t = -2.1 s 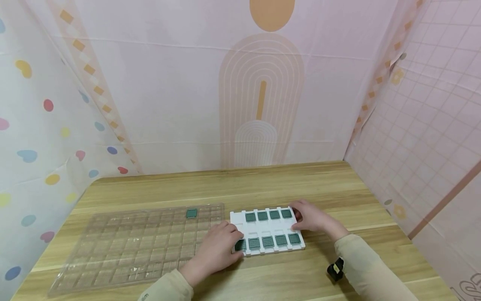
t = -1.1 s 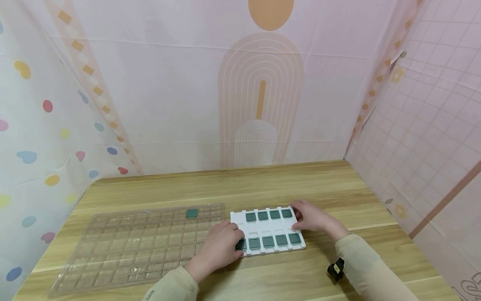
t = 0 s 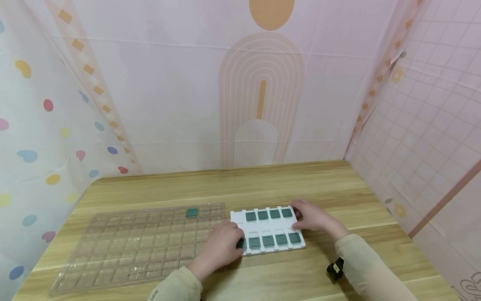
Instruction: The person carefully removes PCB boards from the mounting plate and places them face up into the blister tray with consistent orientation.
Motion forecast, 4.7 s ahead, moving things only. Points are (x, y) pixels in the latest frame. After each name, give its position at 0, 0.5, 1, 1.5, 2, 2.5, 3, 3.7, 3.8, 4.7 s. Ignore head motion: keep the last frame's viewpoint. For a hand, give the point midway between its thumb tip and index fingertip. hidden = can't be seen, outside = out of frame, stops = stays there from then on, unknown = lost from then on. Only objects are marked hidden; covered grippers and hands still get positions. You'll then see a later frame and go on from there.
small green PCB board: (241, 244) (241, 244) (241, 244) (241, 243) (241, 242) (239, 238) (232, 229) (223, 219) (222, 218) (209, 207)
left hand: (229, 245) (229, 244) (228, 245) (230, 244) (231, 243) (229, 238) (223, 229) (214, 220) (213, 218) (200, 208)

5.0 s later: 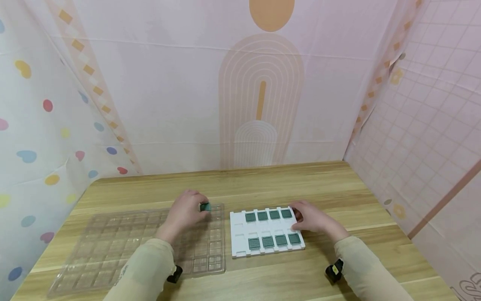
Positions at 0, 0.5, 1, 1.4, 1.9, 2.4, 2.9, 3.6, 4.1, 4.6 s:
left hand: (197, 208) (195, 207) (194, 210) (194, 209) (195, 210) (195, 210) (196, 209) (196, 208) (200, 207) (207, 209)

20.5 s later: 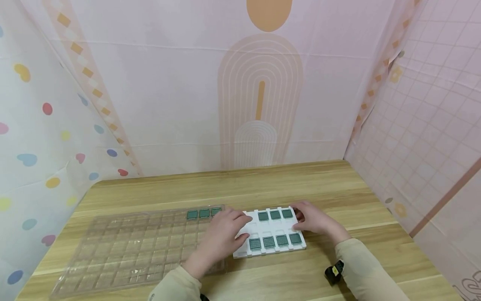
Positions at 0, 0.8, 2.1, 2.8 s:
left hand: (239, 226) (245, 235) (244, 243) (242, 244)

